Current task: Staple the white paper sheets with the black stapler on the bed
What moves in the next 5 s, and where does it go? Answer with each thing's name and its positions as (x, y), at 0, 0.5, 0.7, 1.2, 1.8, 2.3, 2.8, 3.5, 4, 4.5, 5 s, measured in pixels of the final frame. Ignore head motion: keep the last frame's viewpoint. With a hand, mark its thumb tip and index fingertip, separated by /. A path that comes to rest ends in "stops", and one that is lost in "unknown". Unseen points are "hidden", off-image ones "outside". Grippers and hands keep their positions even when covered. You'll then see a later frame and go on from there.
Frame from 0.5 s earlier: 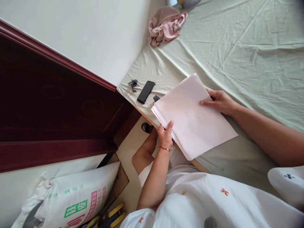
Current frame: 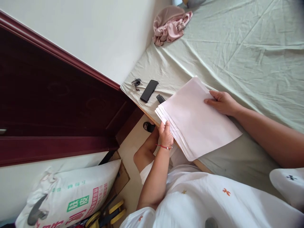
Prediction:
stack of white paper sheets: (197, 118) (196, 120) (196, 119) (196, 120) (197, 120) (199, 122) (199, 122) (199, 123) (200, 123) (193, 122) (163, 104)
left hand: (168, 120)/(170, 116) (170, 121)/(169, 117) (170, 121)/(169, 116) (167, 121)/(167, 117) (173, 122)/(170, 117) (170, 121)/(170, 118) (169, 122)/(170, 118) (174, 122)/(172, 121) (174, 122)/(172, 120) (171, 121)/(166, 116) (149, 113)/(145, 110)
right hand: (203, 103)/(209, 103) (205, 102)/(214, 103) (205, 102)/(213, 103) (205, 103)/(213, 103) (203, 102)/(209, 102) (204, 103)/(212, 104) (204, 104)/(212, 104) (203, 106)/(208, 106) (203, 105)/(204, 103) (201, 107)/(201, 101) (200, 109)/(198, 95)

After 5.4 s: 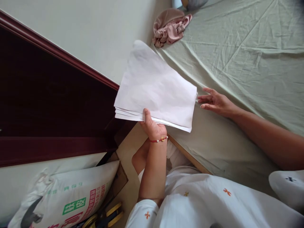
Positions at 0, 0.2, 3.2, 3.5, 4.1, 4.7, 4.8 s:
stack of white paper sheets: (153, 91) (158, 85) (174, 100) (174, 97) (188, 106) (205, 117) (205, 118)
left hand: (145, 107)/(138, 103) (148, 105)/(141, 100) (160, 117)/(156, 114) (164, 117)/(159, 114) unknown
right hand: (201, 107)/(199, 90) (201, 109)/(193, 100) (201, 104)/(197, 98) (200, 104)/(197, 98) (209, 75)/(198, 84) (198, 97)/(210, 94) (199, 97)/(209, 95)

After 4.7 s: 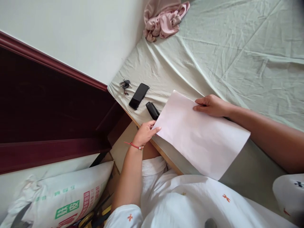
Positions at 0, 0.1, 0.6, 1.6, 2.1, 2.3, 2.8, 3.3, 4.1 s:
stack of white paper sheets: (199, 134) (200, 134) (201, 129) (201, 126) (195, 116) (197, 123) (196, 126) (192, 123) (193, 123)
left hand: (164, 128)/(162, 127) (160, 129)/(157, 127) (153, 124)/(148, 117) (154, 126)/(158, 116) (156, 124)/(148, 115) (148, 130)/(158, 128) (160, 130)/(164, 139) (166, 128)/(163, 127) (158, 127)/(161, 130)
right hand: (193, 109)/(206, 107) (194, 109)/(206, 108) (196, 106)/(207, 106) (196, 105)/(207, 105) (199, 96)/(201, 98) (198, 101)/(199, 103) (194, 104)/(206, 106) (195, 107)/(194, 103) (196, 103)/(195, 104)

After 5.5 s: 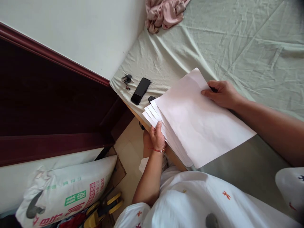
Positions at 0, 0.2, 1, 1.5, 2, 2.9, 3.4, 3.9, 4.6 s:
left hand: (158, 121)/(159, 117) (158, 121)/(158, 117) (164, 122)/(164, 119) (167, 122)/(167, 125) (169, 122)/(168, 119) (170, 122)/(169, 118) (168, 121)/(169, 128) (168, 122)/(169, 127) (171, 125)/(170, 122)
right hand: (200, 93)/(215, 93) (200, 94)/(212, 95) (198, 95)/(206, 95) (198, 94)/(212, 95) (200, 96)/(214, 95) (201, 96)/(213, 96) (203, 99)/(213, 97) (204, 98)/(215, 95) (201, 94)/(199, 83)

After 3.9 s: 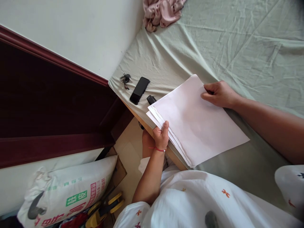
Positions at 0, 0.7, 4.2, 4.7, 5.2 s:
stack of white paper sheets: (196, 122) (193, 121) (199, 122) (203, 125) (201, 124)
left hand: (167, 121)/(168, 127) (170, 124)/(170, 121) (157, 123)/(164, 129) stops
right hand: (203, 97)/(214, 94) (200, 92)/(198, 82) unknown

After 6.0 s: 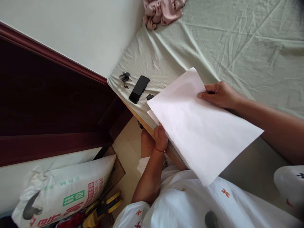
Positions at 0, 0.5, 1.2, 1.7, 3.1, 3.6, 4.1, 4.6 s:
stack of white paper sheets: (201, 125) (200, 123) (199, 123) (193, 121) (193, 126) (156, 100) (173, 93) (172, 101)
left hand: (163, 121)/(163, 133) (163, 121)/(164, 133) (160, 121)/(164, 128) (156, 121)/(162, 126) (160, 121)/(165, 128) (127, 118)/(135, 109) (138, 109)/(146, 100) (147, 114)/(146, 113)
right hand: (196, 97)/(207, 99) (196, 96)/(206, 100) (196, 97)/(203, 96) (197, 96)/(205, 95) (196, 104)/(212, 102) (196, 101)/(196, 91) (206, 106)/(196, 98) (205, 98)/(192, 97)

